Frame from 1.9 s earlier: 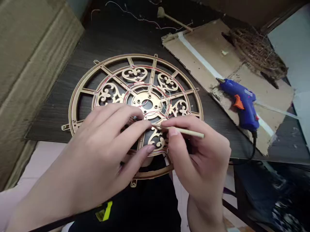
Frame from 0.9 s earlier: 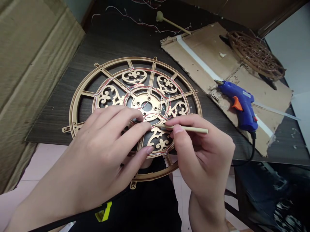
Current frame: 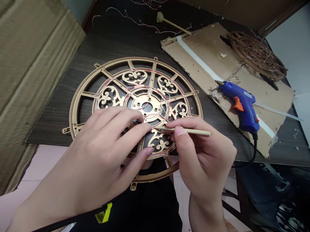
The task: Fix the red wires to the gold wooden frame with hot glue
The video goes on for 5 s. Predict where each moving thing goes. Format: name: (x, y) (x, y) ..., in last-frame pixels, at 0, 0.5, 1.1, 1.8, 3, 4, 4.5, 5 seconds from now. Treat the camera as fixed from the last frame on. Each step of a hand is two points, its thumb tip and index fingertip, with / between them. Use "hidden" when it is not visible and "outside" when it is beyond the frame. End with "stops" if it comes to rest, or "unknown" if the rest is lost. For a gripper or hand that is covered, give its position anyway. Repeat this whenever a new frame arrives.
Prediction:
thin wooden stick: (184, 131) (183, 131) (183, 132) (182, 134) (185, 138) (182, 141) (184, 140) (185, 140)
right hand: (178, 129)/(167, 129) (177, 129)/(166, 129) (177, 131)/(167, 131) (173, 135)/(163, 135) (175, 138)/(165, 137) (171, 140)/(162, 140) (174, 139)/(163, 139) (177, 139)/(167, 138)

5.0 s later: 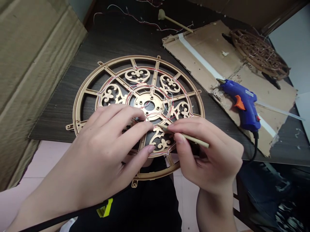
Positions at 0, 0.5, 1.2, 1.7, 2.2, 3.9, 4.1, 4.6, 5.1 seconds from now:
round gold ornamental frame: (146, 110) (145, 110) (145, 110) (145, 110) (145, 109) (144, 112) (143, 114) stops
thin wooden stick: (186, 137) (196, 135) (193, 136) (184, 135) (181, 136) (258, 124) (185, 121) (158, 116) (154, 115)
left hand: (146, 141)/(153, 132) (147, 141)/(154, 130) (144, 142)/(153, 131) (145, 142)/(151, 133) (146, 143)/(149, 132) (136, 144)/(142, 133) (133, 145)/(140, 134) (136, 143)/(143, 134) (136, 143)/(142, 136)
right hand: (177, 136)/(167, 135) (184, 135)/(177, 132) (182, 136)/(174, 135) (175, 136)/(166, 133) (172, 136)/(163, 132) (210, 127)/(193, 127) (178, 124)/(164, 126) (155, 116)/(151, 125) (159, 112)/(158, 123)

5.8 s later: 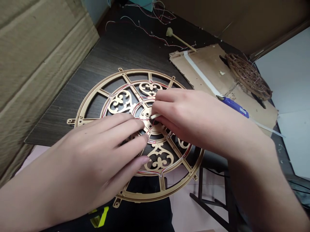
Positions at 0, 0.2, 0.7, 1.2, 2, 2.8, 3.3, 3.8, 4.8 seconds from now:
round gold ornamental frame: (148, 124) (148, 124) (149, 126) (148, 126) (149, 128) (150, 127) (145, 130) stops
thin wooden stick: (155, 117) (154, 120) (156, 115) (157, 115) (157, 112) (159, 109) (156, 113) stops
left hand: (143, 155)/(147, 144) (142, 153)/(145, 144) (142, 153)/(147, 145) (140, 154)/(148, 144) (141, 155)/(149, 144) (146, 156)/(147, 148) (150, 165)/(146, 158) (142, 161)/(145, 156) (145, 156)/(149, 152)
right hand: (166, 114)/(163, 124) (165, 113)/(162, 124) (156, 121)/(168, 126) (155, 123)/(166, 129) (161, 121)/(168, 127) (161, 120)/(163, 126) (159, 119)/(161, 123) (158, 122)/(162, 130) (159, 124)/(161, 133)

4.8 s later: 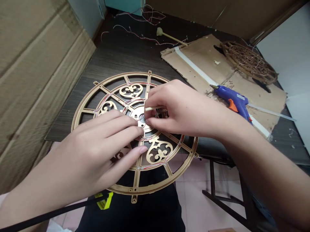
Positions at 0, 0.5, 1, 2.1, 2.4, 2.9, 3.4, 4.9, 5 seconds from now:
thin wooden stick: (150, 109) (151, 108) (147, 110) (277, 130) (256, 119) (260, 108) hidden (211, 145) (211, 145)
blue hot glue gun: (234, 99) (234, 99) (234, 99) (234, 99) (238, 100) (239, 100) hidden (186, 124) (186, 124)
left hand: (141, 146)/(144, 141) (139, 142)/(146, 134) (140, 142)/(148, 131) (136, 128)/(147, 135) (136, 127)/(144, 135) (135, 120)/(144, 132) (135, 122)/(146, 130) (135, 119)/(142, 130) (135, 119)/(142, 130)
right hand: (154, 118)/(156, 125) (153, 116)/(154, 124) (152, 114)/(162, 123) (241, 127)/(256, 138) (226, 117)/(243, 124) (227, 109)/(245, 114) unknown

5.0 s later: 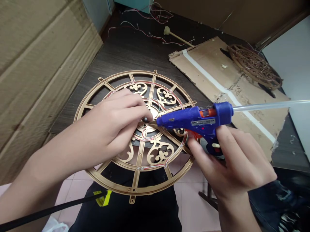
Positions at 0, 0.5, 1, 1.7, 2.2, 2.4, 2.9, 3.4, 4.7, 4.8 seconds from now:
blue hot glue gun: (200, 122) (202, 123) (200, 122) (200, 123) (199, 124) (198, 124) (198, 125) (202, 126) (265, 99) (258, 99)
left hand: (140, 116)/(147, 128) (141, 117)/(152, 125) (141, 116)/(152, 125) (141, 116)/(152, 125) (140, 116)/(151, 124) (140, 117)/(151, 124) (140, 116)/(152, 123) (141, 116)/(152, 125) (137, 117)/(153, 120) (137, 117)/(153, 120)
right hand: (196, 136)/(202, 123) (196, 138)/(205, 130) (195, 138)/(203, 130) (194, 135)/(204, 133) unknown

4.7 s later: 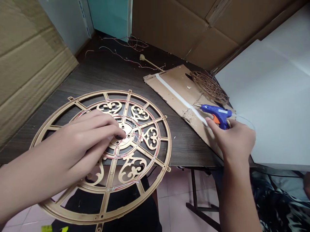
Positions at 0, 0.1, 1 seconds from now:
blue hot glue gun: (217, 114) (213, 114) (192, 123)
right hand: (207, 120)/(220, 131) (203, 120)/(216, 131) (145, 141)/(139, 144)

